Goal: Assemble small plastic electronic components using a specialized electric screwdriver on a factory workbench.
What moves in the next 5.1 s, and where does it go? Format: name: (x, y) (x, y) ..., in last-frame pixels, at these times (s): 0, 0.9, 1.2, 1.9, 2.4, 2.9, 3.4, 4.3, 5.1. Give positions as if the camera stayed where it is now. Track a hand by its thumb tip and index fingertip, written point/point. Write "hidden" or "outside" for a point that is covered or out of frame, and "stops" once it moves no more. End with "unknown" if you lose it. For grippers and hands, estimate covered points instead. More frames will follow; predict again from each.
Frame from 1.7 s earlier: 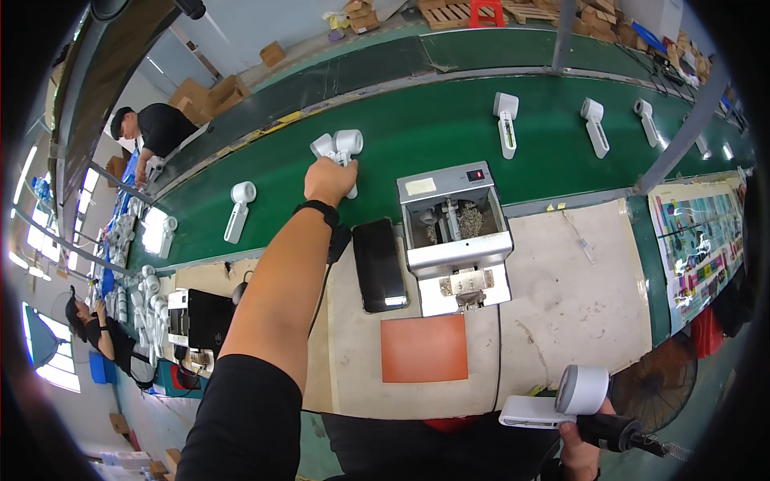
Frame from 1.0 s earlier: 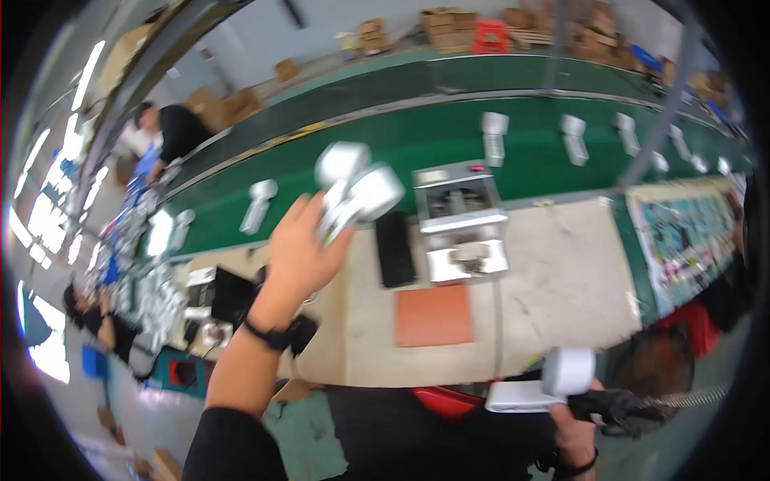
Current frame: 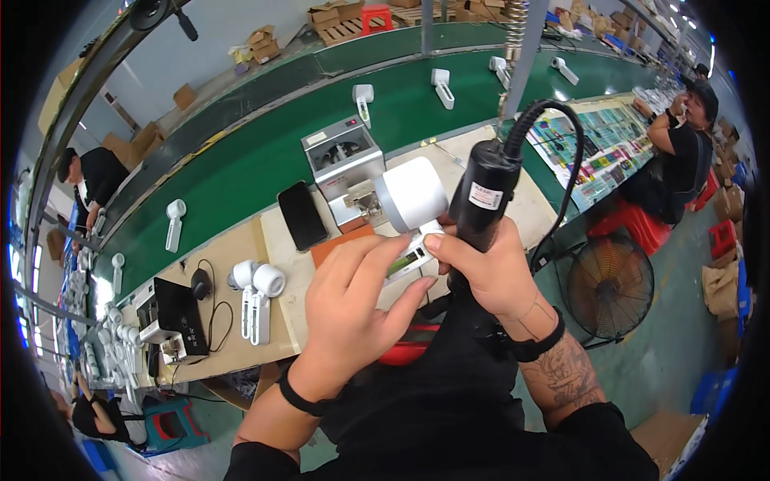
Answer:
black electric screwdriver: (484, 198) (481, 267) (510, 296) (491, 243) (428, 132) (352, 140) (353, 144) (369, 161) (355, 146)
white handheld fan: (409, 222) (401, 263) (451, 277) (388, 246) (363, 236) stops
left hand: (417, 282)/(407, 245) (420, 288)/(404, 277) (454, 313)/(445, 289) (402, 283)/(388, 259) (366, 244)/(361, 234) (374, 267)/(363, 237) (378, 256)/(368, 232) stops
right hand: (432, 240)/(440, 236) (424, 310)/(433, 281) (460, 314)/(473, 288) (438, 270)/(448, 242) (431, 127)/(434, 88) (361, 135)/(344, 136) (359, 135)/(345, 140) (367, 171)/(360, 162) (357, 147)/(348, 142)

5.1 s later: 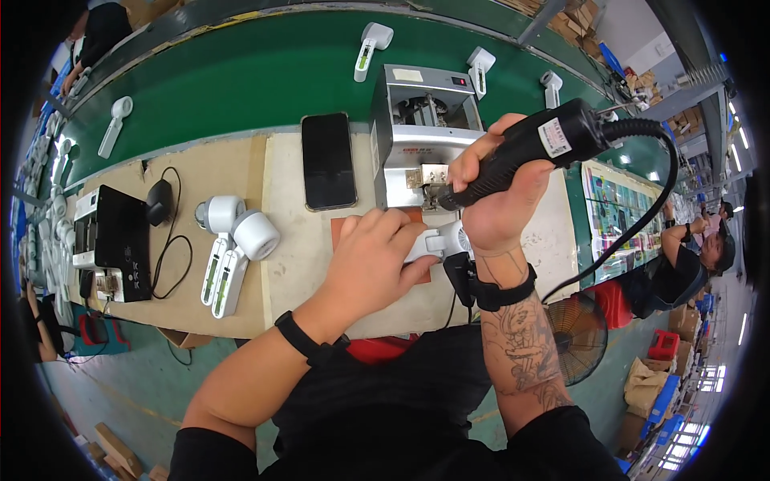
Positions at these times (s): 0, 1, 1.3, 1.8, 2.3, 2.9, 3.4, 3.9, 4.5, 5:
black electric screwdriver: (527, 153) (531, 227) (603, 263) (623, 314) (615, 307) (602, 336) (582, 362) (564, 356) (602, 316) (569, 141)
white handheld fan: (436, 244) (431, 247) (451, 279) (255, 53) (258, 59) stops
white handheld fan: (372, 49) (372, 49) (372, 49) (372, 49) (373, 20) (696, 72) (706, 248) (607, 334) (542, 313) (458, 249)
left hand: (430, 265)/(427, 231) (427, 267)/(429, 233) (428, 297)/(430, 258) (244, 74)/(238, 68) (350, 50)/(328, 54) (417, 66)/(418, 39) (549, 155)/(544, 130) (481, 276)/(477, 256) (435, 270)/(439, 248) (426, 261)/(431, 235)
right hand: (559, 175)/(494, 125) (541, 270)/(498, 199) (649, 294)/(600, 210) (643, 331)/(618, 293) (626, 320)/(606, 289) (617, 355)/(589, 316) (567, 387)/(562, 348) (550, 384)/(555, 350) (602, 326)/(589, 295) (597, 161)/(536, 108)

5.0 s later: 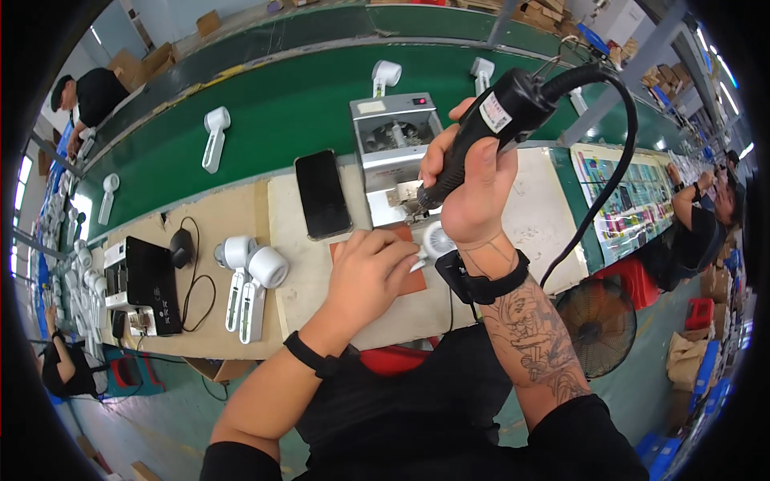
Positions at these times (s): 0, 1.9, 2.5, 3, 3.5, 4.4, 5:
black electric screwdriver: (487, 132) (479, 177) (494, 207) (455, 219) (660, 246) (586, 243) (518, 165)
white handheld fan: (425, 249) (410, 256) (411, 254) (402, 262) (430, 252) (437, 259) (428, 247)
right hand: (504, 142)/(461, 112) (502, 183)/(463, 147) (518, 221)/(476, 175) (450, 232)/(447, 210) (716, 285)/(673, 169) (610, 273)/(556, 200) (567, 188)/(479, 132)

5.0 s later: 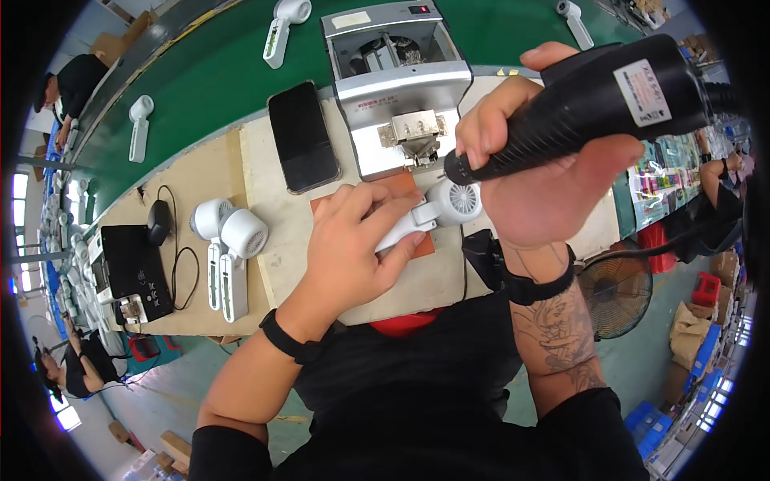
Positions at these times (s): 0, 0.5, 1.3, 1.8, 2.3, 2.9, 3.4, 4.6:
black electric screwdriver: (584, 108) (503, 78) (545, 165) (522, 194) (699, 354) (632, 291) (619, 294) (713, 174)
white handheld fan: (433, 213) (411, 215) (407, 228) (404, 237) (237, 215) (139, 116) stops
white handheld fan: (284, 28) (284, 28) (284, 28) (284, 28) (284, 28) (237, 38) (250, 20) (450, 209)
right hand: (663, 168)/(513, 47) (575, 120)/(452, 38) (626, 218)/(502, 103) (526, 277)/(467, 148) (712, 396)/(723, 296) (647, 310)/(628, 257) (628, 316)/(607, 261) (742, 242)/(662, 78)

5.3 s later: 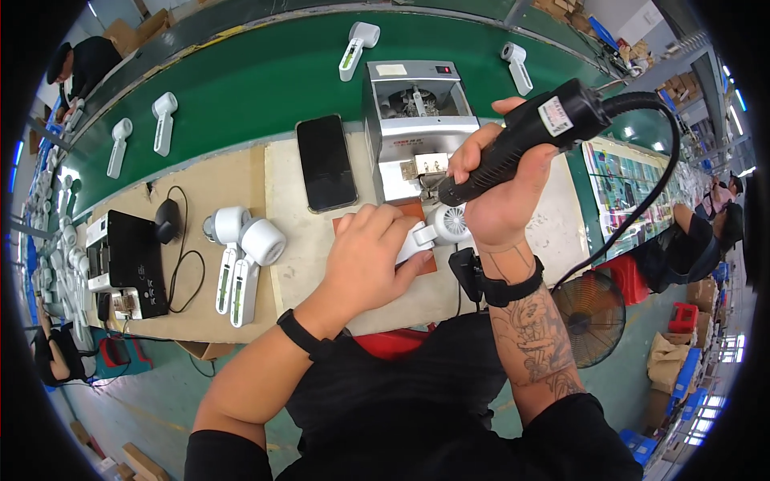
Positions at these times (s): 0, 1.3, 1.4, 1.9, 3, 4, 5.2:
black electric screwdriver: (527, 138) (507, 158) (553, 212) (627, 200) (545, 164) (472, 198) (602, 304)
white handheld fan: (432, 233) (409, 260) (414, 253) (435, 243) (434, 229) (477, 234) (181, 106)
white handheld fan: (357, 49) (357, 49) (357, 49) (357, 49) (357, 49) (357, 49) (250, 48)
left hand: (422, 259)/(422, 226) (432, 270)/(431, 242) (433, 265)/(433, 235) (436, 265)/(438, 235) (425, 257)/(418, 224) (447, 276)/(443, 245) (245, 67)/(245, 63)
right hand: (564, 152)/(495, 108) (492, 197)/(511, 146) (539, 243)/(556, 186) (600, 219)/(641, 170) (616, 194)/(507, 127) (456, 248)/(462, 175) (594, 309)/(586, 295)

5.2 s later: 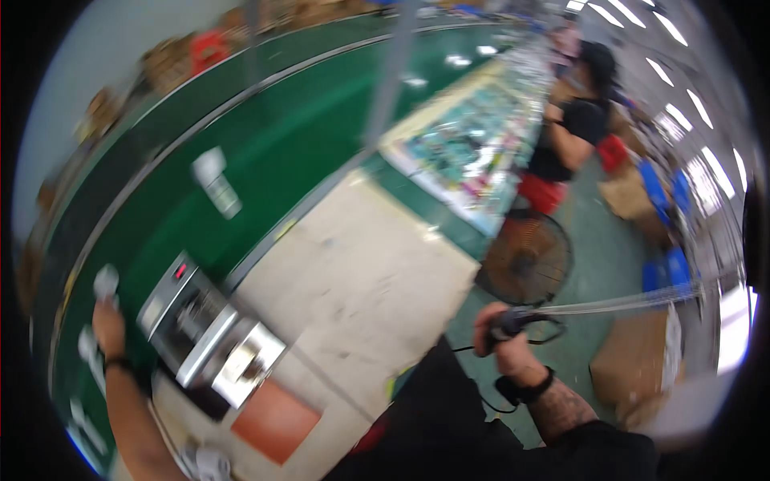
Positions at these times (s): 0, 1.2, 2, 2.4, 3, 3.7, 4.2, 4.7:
black electric screwdriver: (505, 327) outside (425, 436) (191, 406) (246, 386) (250, 429) (201, 361) (275, 417)
white handheld fan: (106, 289) outside (303, 408) (314, 405) (313, 384) (309, 394) (287, 420) (296, 391)
left hand: (114, 306)/(112, 301) outside (300, 424)/(287, 412) (305, 428)/(289, 421) (308, 415)/(280, 401) (308, 421)/(281, 406) (306, 424)/(282, 413) (307, 408)/(282, 392)
right hand: (494, 345)/(484, 326) outside (466, 447)/(397, 404) (185, 433)/(172, 366) (265, 406)/(214, 347) (269, 471)/(243, 397) (197, 407)/(185, 354) (268, 437)/(242, 390)

